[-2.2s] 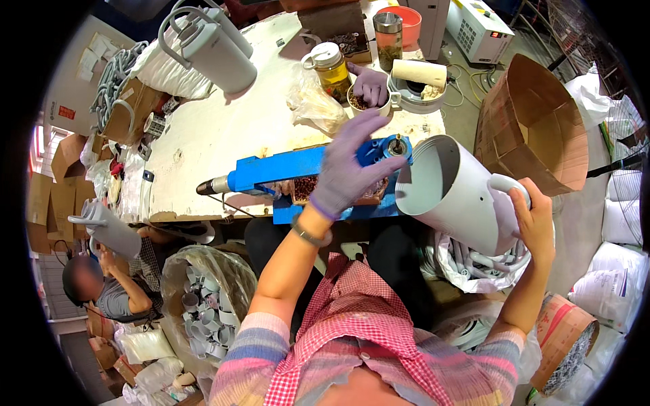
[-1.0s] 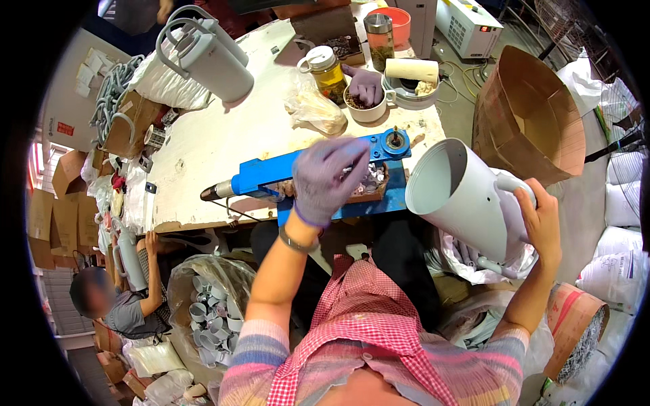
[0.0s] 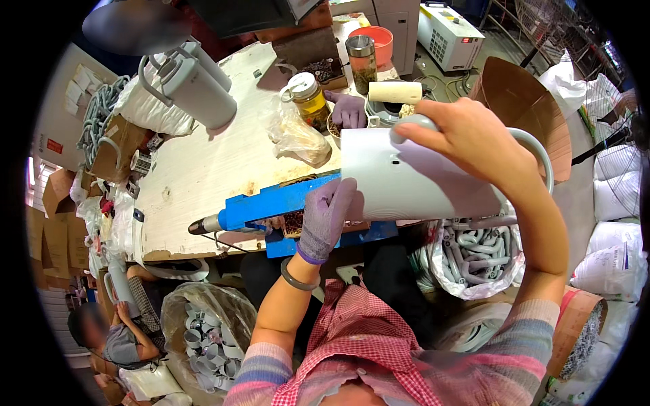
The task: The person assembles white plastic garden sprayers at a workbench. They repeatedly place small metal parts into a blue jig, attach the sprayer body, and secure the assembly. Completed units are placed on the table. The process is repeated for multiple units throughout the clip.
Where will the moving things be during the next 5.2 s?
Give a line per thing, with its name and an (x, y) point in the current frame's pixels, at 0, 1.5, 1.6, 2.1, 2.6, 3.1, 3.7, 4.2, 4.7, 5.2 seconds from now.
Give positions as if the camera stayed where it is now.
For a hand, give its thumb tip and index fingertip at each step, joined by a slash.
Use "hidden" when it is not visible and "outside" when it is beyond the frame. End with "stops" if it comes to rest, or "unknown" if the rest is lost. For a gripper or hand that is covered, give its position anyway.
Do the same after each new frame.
grey plastic sprayer body with carry handle: (416, 178) (401, 178) (400, 174) (400, 166) (459, 258) (410, 326) (341, 264) (280, 277) (297, 307) (299, 320)
round grey plastic base cap: hidden hidden hidden hidden hidden (526, 405) (505, 381) (382, 373) (357, 320) (293, 368)
left hand: (353, 182)/(360, 188) (373, 188)/(386, 190) (374, 188)/(388, 189) (398, 174)/(397, 186) (368, 245)/(375, 226) (365, 294)/(376, 287) (291, 277)/(293, 255) (213, 322)/(210, 306) (234, 339)/(232, 326) (234, 335)/(234, 320)
right hand: (412, 131)/(432, 128) (398, 161)/(427, 160) (400, 160)/(428, 159) (406, 142)/(416, 129) (513, 195)/(520, 215) (433, 325)/(436, 311) (492, 383)/(494, 381) (398, 363)/(398, 344) (400, 310)/(398, 287) (351, 373)/(352, 323)

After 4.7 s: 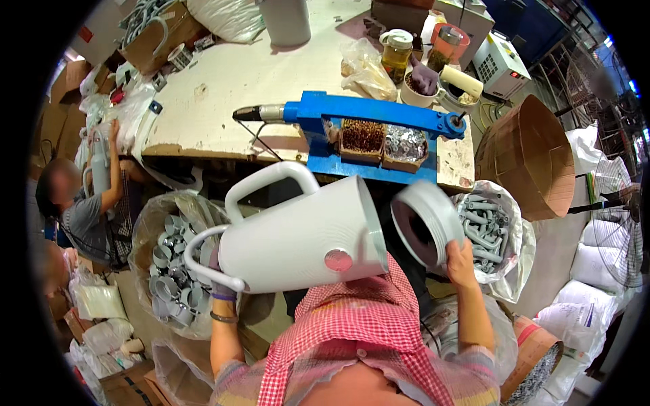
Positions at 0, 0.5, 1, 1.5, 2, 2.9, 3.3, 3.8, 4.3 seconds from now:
grey plastic sprayer body with carry handle: (300, 242) (314, 246) (286, 223) (259, 215) (138, 221) (158, 92) stops
grey plastic sprayer body with carry handle: (285, 20) (285, 20) (285, 20) (285, 20) (285, 20) (278, 9) (253, 67) (449, 213) (557, 242)
round grey plastic base cap: (427, 225) (405, 232) (393, 188) (358, 163) (202, 244) (181, 107) (185, 111) (188, 115) (188, 115)
left hand: (228, 252)/(230, 238) (230, 246)/(234, 232) (174, 247)/(163, 235) (152, 264)/(143, 245) (69, 162)/(77, 154) (153, 94)/(132, 86) (168, 130)/(184, 113) (328, 188)/(335, 168) (401, 141)/(392, 131)
right hand: (433, 251)/(430, 232) (395, 293)/(415, 233) (439, 162)/(402, 139) (365, 187)/(344, 177) (248, 200)/(250, 187) outside outside (558, 227)/(542, 204) (534, 287)/(529, 271)

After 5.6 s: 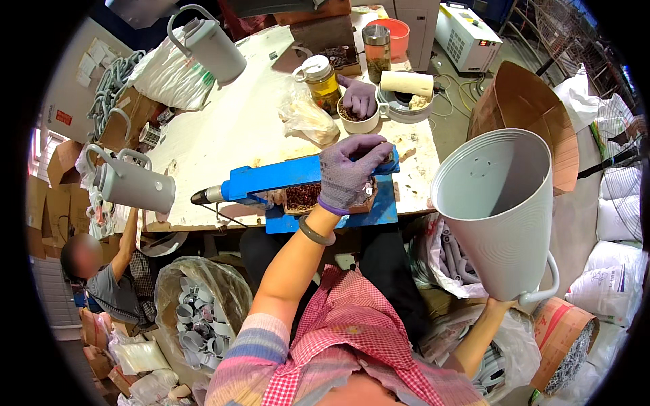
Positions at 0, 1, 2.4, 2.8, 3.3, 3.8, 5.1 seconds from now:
grey plastic sprayer body with carry handle: (503, 215) (499, 214) (477, 204) (363, 154) (323, 147) (322, 148) (335, 165)
left hand: (389, 149)/(387, 141) (345, 192)/(342, 186) (377, 158)/(372, 125) (285, 193)/(297, 191) (248, 199)/(264, 210) (248, 206)/(261, 209) (251, 192)/(252, 185)
right hand: (526, 277)/(519, 265) (526, 274)/(520, 264) (546, 243)/(543, 231) (485, 153)/(474, 140) (437, 160)/(428, 140) (436, 161)/(427, 141) (468, 218)/(463, 227)

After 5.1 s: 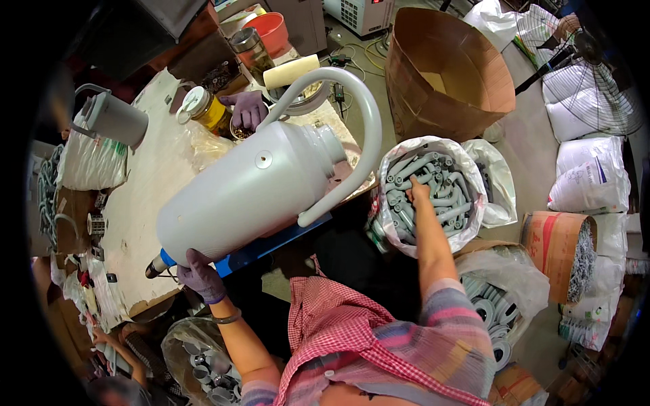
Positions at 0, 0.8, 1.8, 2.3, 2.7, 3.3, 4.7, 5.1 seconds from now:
grey plastic sprayer body with carry handle: (244, 193) (240, 188) (235, 203) (234, 207) (235, 208) (215, 211) (364, 179) (362, 175)
curved grey plastic side handle: (416, 186) (437, 221) (182, 149) (189, 164) (192, 167) (185, 181) (404, 132) (403, 135)
left hand: (185, 251)/(186, 241) (186, 245)/(187, 238) (208, 242)/(204, 236) (211, 245)/(206, 240) (218, 246)/(211, 242) (222, 243)/(216, 237) (256, 201)/(252, 187) (282, 159)/(277, 153)
right hand: (413, 176)/(412, 186) (436, 230)/(443, 223) (189, 150)/(214, 150) (192, 169)/(218, 159) (194, 176)/(220, 160) (187, 195)/(206, 169) (405, 138)/(409, 130) (404, 144)/(408, 132)

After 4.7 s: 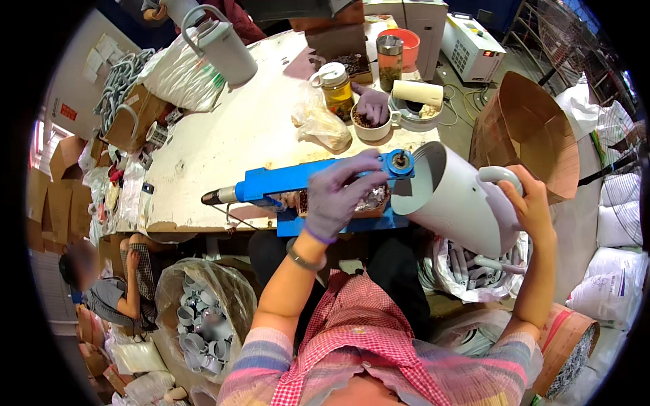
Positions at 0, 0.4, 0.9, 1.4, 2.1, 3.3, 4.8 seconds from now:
grey plastic sprayer body with carry handle: (459, 201) (459, 198) (458, 202) (456, 210) (460, 212) (459, 213) (426, 162)
curved grey plastic side handle: (502, 177) (499, 179) (501, 181) (499, 190) (498, 193) (497, 193) (430, 123)
left hand: (374, 178)/(375, 166) (406, 156)/(402, 150) (354, 204)/(350, 195) (352, 200)/(346, 194) (358, 201)/(355, 197) (352, 200)/(349, 193) (377, 165)/(382, 173)
right hand: (502, 182)/(505, 177) (499, 186)/(502, 179) (499, 189)/(502, 181) (498, 195)/(502, 189) (497, 200)/(500, 191) (496, 201)/(499, 191) (415, 128)/(436, 122)

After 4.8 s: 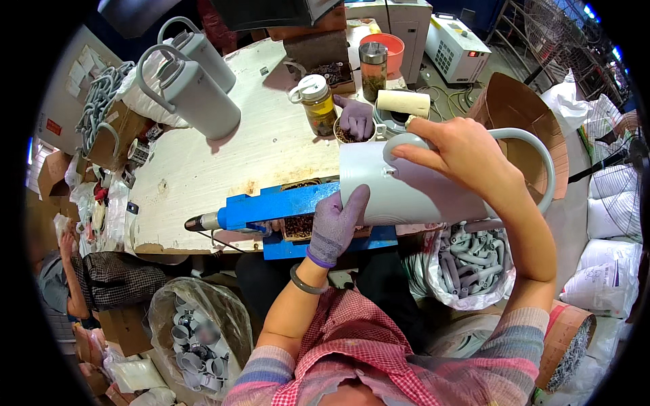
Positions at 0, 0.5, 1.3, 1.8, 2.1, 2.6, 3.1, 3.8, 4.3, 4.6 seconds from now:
grey plastic sprayer body with carry handle: (416, 185) (414, 188) (395, 182) (397, 182) (408, 187) (492, 329) (408, 301) (329, 287) (265, 308) (262, 329)
curved grey plastic side handle: (421, 144) (421, 161) (423, 167) (425, 163) (427, 162) (549, 268) (406, 228) (288, 221) (208, 270) (223, 264)
round grey plastic base cap: hidden hidden hidden hidden hidden hidden hidden (449, 342) (372, 325) (320, 302)
left hand: (364, 188)/(369, 194) (369, 189)/(374, 197) (379, 200)/(385, 197) (385, 204)/(392, 198) (384, 190)/(390, 185) (382, 279)/(396, 279) (340, 299)/(346, 283) (244, 302)/(250, 288) (222, 341)/(214, 329) (221, 337)/(220, 324)
right hand: (405, 152)/(428, 142) (403, 153)/(428, 162) (409, 163)/(435, 166) (409, 165)/(436, 166) (407, 157)/(432, 160) (520, 264)/(511, 275) (506, 346)/(508, 345) (496, 349)/(483, 342) (382, 329)/(383, 311) (327, 345)/(331, 299)

